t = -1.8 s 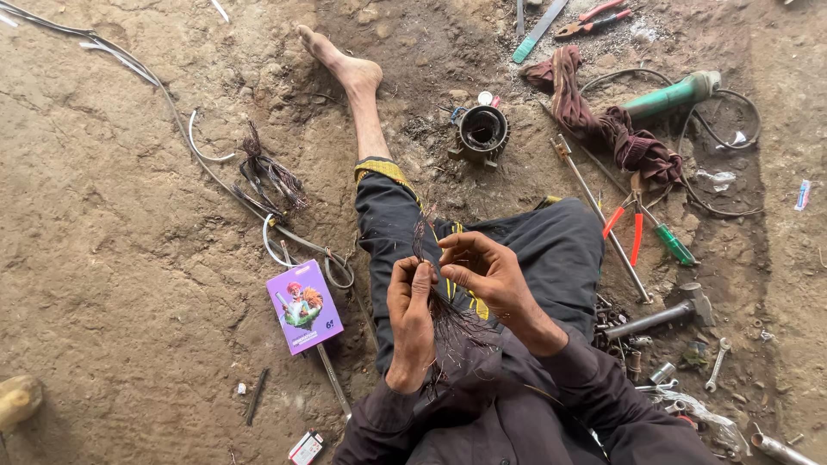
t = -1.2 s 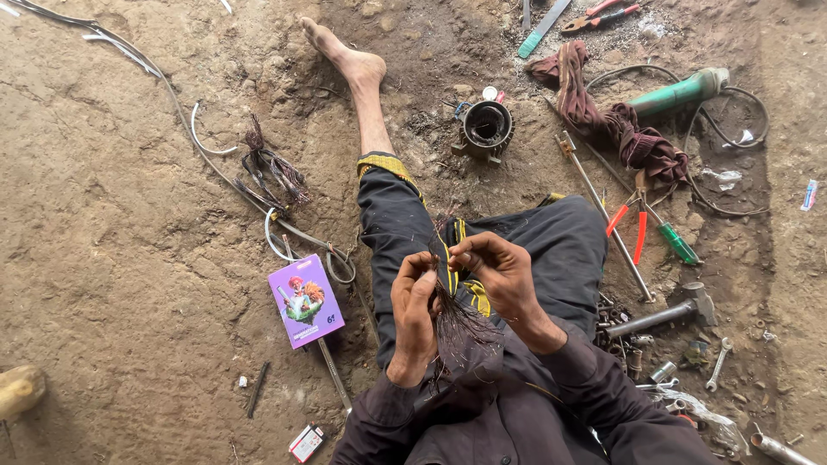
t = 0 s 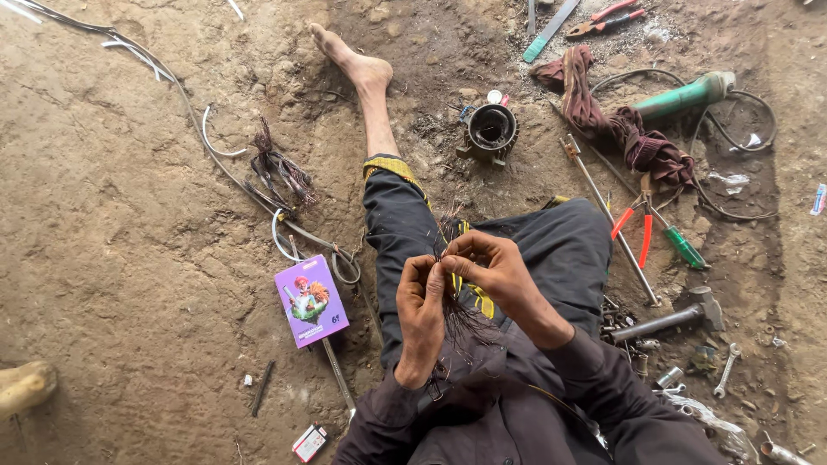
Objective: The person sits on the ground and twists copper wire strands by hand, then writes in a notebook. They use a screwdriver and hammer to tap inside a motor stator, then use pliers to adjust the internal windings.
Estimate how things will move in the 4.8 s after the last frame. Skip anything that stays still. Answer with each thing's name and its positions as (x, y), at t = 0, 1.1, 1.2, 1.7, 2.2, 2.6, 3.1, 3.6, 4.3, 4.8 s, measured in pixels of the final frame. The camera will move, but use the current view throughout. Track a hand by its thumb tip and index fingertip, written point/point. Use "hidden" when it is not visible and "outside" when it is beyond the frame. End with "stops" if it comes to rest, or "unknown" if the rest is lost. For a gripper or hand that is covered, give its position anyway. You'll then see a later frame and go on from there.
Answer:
left hand: (437, 268)/(442, 267) (430, 266)/(441, 268) (430, 264)/(441, 268) (422, 260)/(432, 264) (423, 260)/(431, 262) (428, 260)/(432, 262) (436, 267)/(440, 267) (439, 265)/(449, 260) (436, 264)/(444, 260) (428, 259)/(437, 258)
right hand: (447, 262)/(447, 257) (462, 266)/(453, 244) (456, 265)/(448, 257) (460, 284)/(451, 283) (459, 295)/(455, 292) (531, 274)/(494, 264) (457, 255)/(456, 253) (473, 259)/(473, 251) (490, 261)/(474, 244) (472, 275)/(465, 269)

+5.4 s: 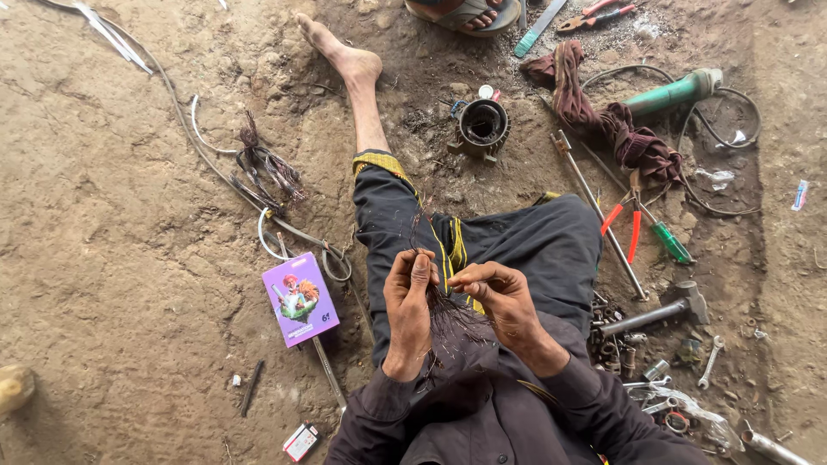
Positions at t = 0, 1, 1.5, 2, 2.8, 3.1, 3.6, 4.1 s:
bundle of thin copper wire strands: (438, 302) (439, 303) (439, 302) (439, 302) (445, 300) (445, 301) (440, 301) (457, 305)
left hand: (421, 259)/(429, 260) (425, 261)/(432, 257) (426, 260)/(431, 255) (424, 260)/(429, 255) (431, 262)/(438, 257) (427, 262)/(437, 256) (423, 258)/(434, 259) (448, 265)/(455, 257)
right hand: (471, 288)/(464, 280) (477, 280)/(472, 266) (469, 300)/(458, 288) (476, 291)/(460, 280) (457, 267)/(447, 245) (464, 259)/(452, 252) (462, 325)/(458, 316) (456, 258)/(457, 248)

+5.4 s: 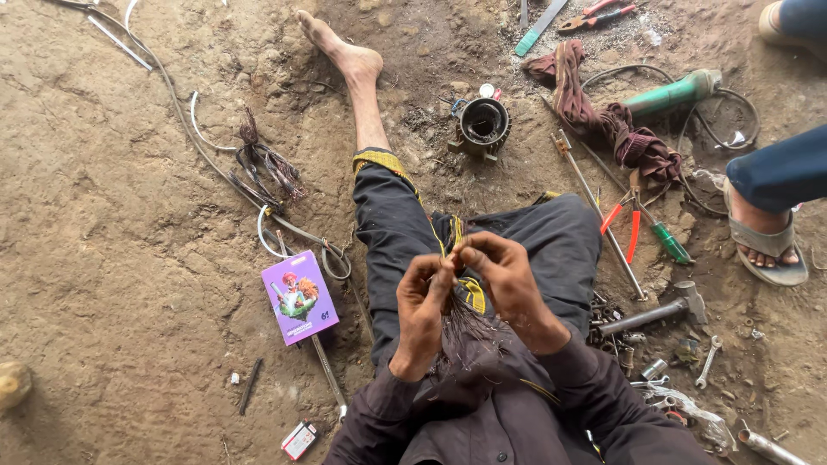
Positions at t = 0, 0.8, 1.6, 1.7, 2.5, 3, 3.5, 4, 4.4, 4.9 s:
left hand: (447, 272)/(451, 267) (448, 273)/(448, 265) (449, 272)/(458, 272) (451, 274)/(462, 275) (450, 273)/(438, 275) (435, 268)/(423, 272) (427, 267)/(416, 272) (427, 267)/(415, 271) (425, 266)/(413, 271) (439, 268)/(426, 273)
right hand: (466, 255)/(459, 251) (450, 272)/(452, 262) (474, 278)/(467, 277) (474, 276)/(463, 276) (497, 254)/(488, 258) (553, 247)/(533, 225) outside (682, 454)/outside (672, 360)/(573, 359) (482, 261)/(468, 245)

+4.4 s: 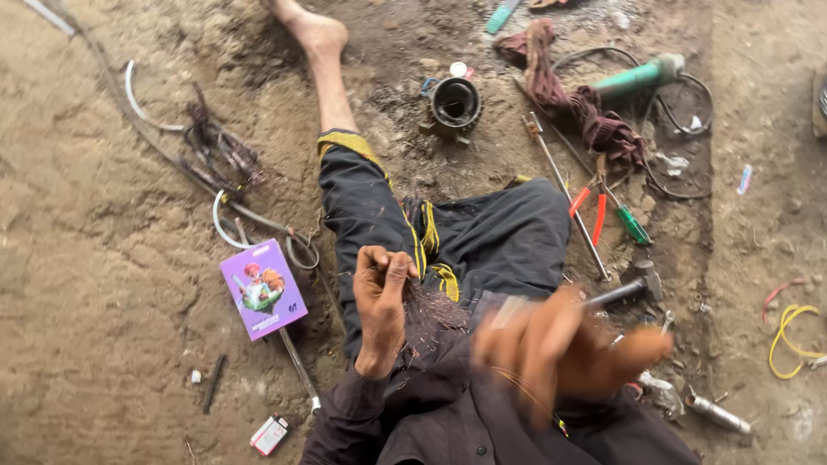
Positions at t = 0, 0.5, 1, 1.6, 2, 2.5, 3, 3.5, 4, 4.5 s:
left hand: (401, 257)/(388, 262) (415, 258)/(401, 264) (416, 256)/(403, 262) (417, 257)/(405, 260) (415, 257)/(407, 261) (415, 258)/(406, 262) (414, 258)/(406, 261) (412, 256)/(407, 261) (413, 260)/(407, 259) (409, 256)/(416, 247)
right hand: (656, 354)/(562, 357) (459, 251)/(444, 234) (458, 240)/(445, 233) (459, 241)/(444, 237) (457, 246)/(443, 240) (457, 249)/(443, 241) (457, 250)/(442, 243) (440, 319)/(432, 308) (446, 248)/(438, 234) (435, 245)/(427, 240)

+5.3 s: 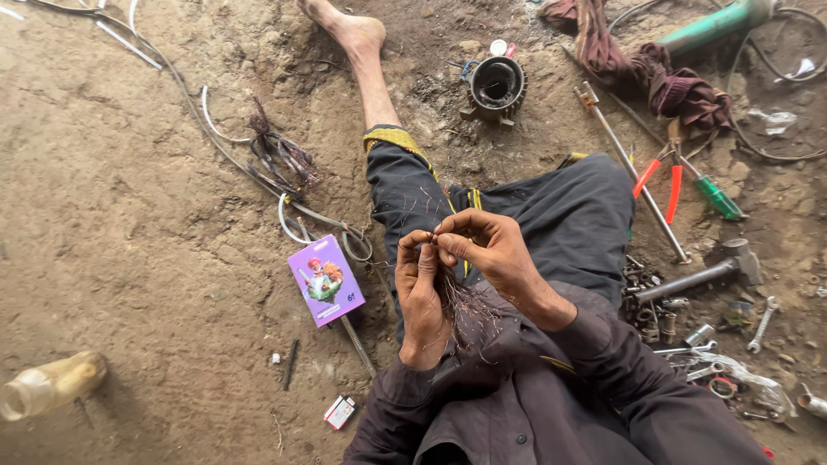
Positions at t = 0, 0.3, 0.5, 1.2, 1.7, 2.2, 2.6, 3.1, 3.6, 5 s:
bundle of thin copper wire strands: (452, 287) (445, 288) (444, 288) (441, 291) (446, 289) (449, 289) (447, 285) (471, 281) (481, 287) (477, 291)
left hand: (425, 248)/(428, 237) (416, 247)/(420, 236) (415, 246)/(419, 234) (411, 249)/(417, 236) (417, 249)/(421, 237) (423, 248)/(428, 236) (418, 245)/(427, 234) (460, 243)/(455, 237) (475, 252)/(472, 247) (456, 253)/(459, 246)
right hand: (447, 240)/(440, 233) (435, 237)/(428, 230) (432, 237)/(426, 231) (430, 240)/(426, 236) (433, 241)/(429, 226) (437, 226)/(427, 221) (437, 221)/(430, 231) (520, 238)/(508, 227) (489, 217)/(482, 214) (477, 246)/(472, 237)

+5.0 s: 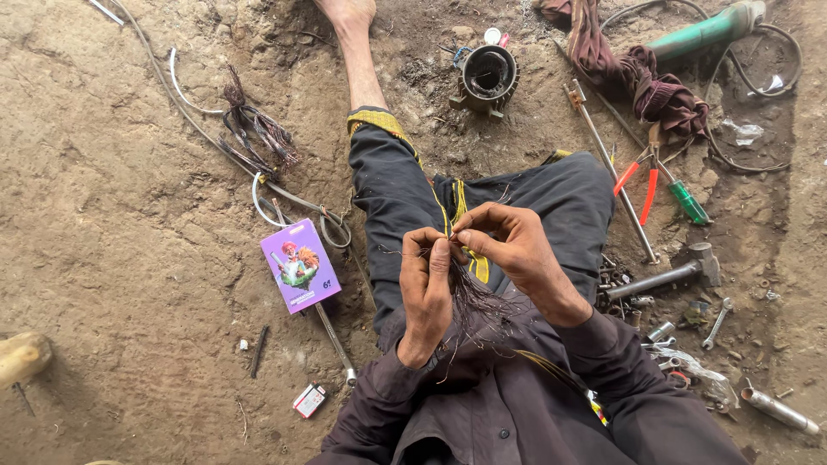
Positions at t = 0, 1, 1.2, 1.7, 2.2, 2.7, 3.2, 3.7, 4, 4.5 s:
bundle of thin copper wire strands: (461, 284) (463, 282) (463, 283) (464, 283) (464, 279) (470, 285) (475, 293) (478, 288) (476, 289) (474, 296)
left hand: (443, 244)/(446, 237) (444, 243)/(448, 238) (446, 243)/(448, 238) (448, 244)/(449, 237) (447, 243)/(453, 228) (456, 251)/(459, 235) stops
right hand: (464, 238)/(459, 229) (461, 242)/(457, 232) (460, 241)/(457, 232) (463, 230)/(453, 225) (488, 226)/(477, 223) (498, 276)/(493, 261) (504, 285)/(497, 268) (504, 281)/(498, 262) (503, 281)/(498, 261) (499, 297)/(493, 279)

